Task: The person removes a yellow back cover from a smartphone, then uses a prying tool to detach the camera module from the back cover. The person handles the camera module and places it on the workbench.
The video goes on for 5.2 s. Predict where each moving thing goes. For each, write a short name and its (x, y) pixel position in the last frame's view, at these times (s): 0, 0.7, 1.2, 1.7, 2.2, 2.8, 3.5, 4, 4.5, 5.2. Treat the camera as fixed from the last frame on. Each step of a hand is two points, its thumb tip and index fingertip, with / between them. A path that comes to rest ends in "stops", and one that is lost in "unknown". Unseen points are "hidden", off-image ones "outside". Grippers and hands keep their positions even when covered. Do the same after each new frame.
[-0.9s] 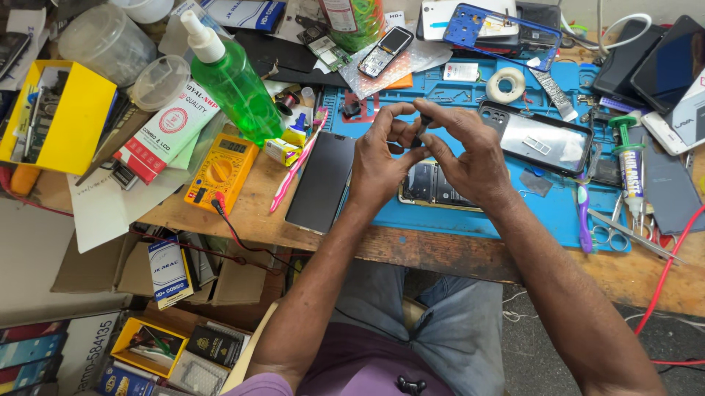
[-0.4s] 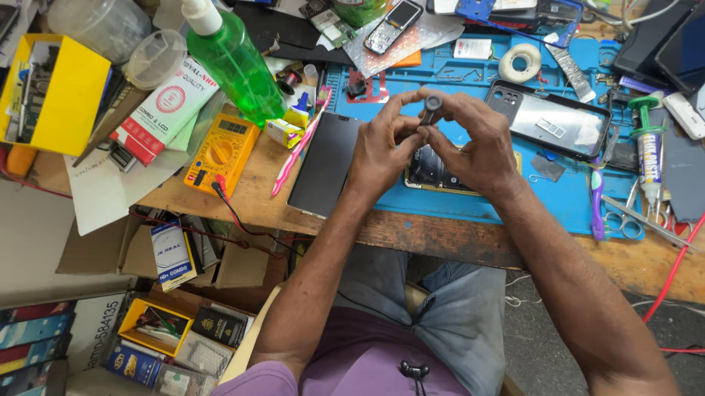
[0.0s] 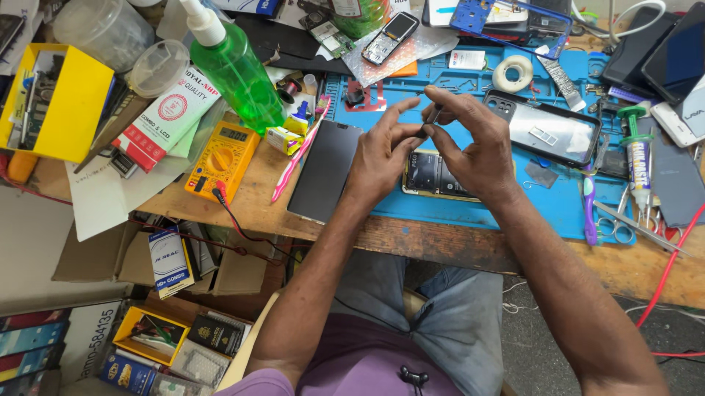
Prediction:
black precision screwdriver: (431, 118) (461, 111) (452, 122) (450, 123) (456, 120) (453, 123) (457, 126) (453, 121) (455, 121) (461, 123)
left hand: (422, 139)/(417, 100) (409, 141)/(417, 108) (421, 147)/(425, 116) (455, 136)/(455, 95) (458, 142)/(458, 94) (454, 143)/(456, 106) (455, 136)/(456, 108) (461, 143)/(454, 108) (459, 142)/(454, 108) (431, 70)/(420, 26)
right hand: (425, 131)/(430, 84) (456, 119)/(467, 65) (450, 127)/(451, 80) (450, 139)/(449, 89) (455, 124)/(455, 86) (454, 130)/(454, 89) (453, 132)/(453, 84) (451, 132)/(450, 85) (452, 134)/(451, 86) (450, 140)/(464, 83)

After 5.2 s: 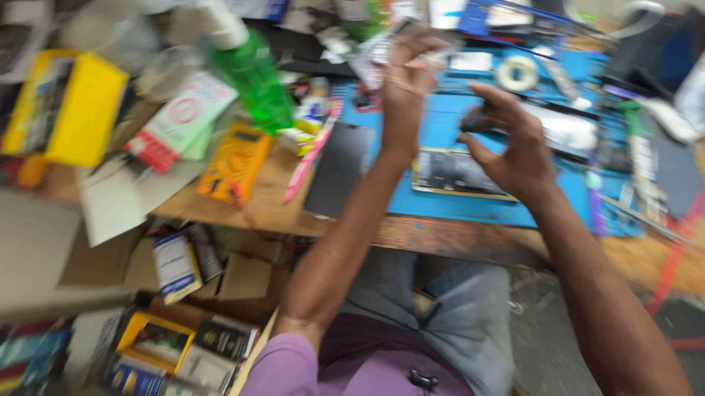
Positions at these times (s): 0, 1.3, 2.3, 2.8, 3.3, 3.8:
black precision screwdriver: (470, 121) (469, 121) (478, 123) (475, 124) (505, 117) (497, 158)
black-screen smartphone: (338, 169) (192, 123) (211, 97) stops
left hand: (442, 70)/(432, 27) (194, 160)/(170, 125) (457, 144)/(482, 113) (463, 142)/(482, 106) (461, 139)/(470, 130) (455, 162)/(462, 147)
right hand: (460, 138)/(474, 83) (459, 133)/(477, 81) (469, 136)/(482, 83) (465, 142)/(484, 90) (493, 133)/(532, 73) (488, 169)/(520, 122)

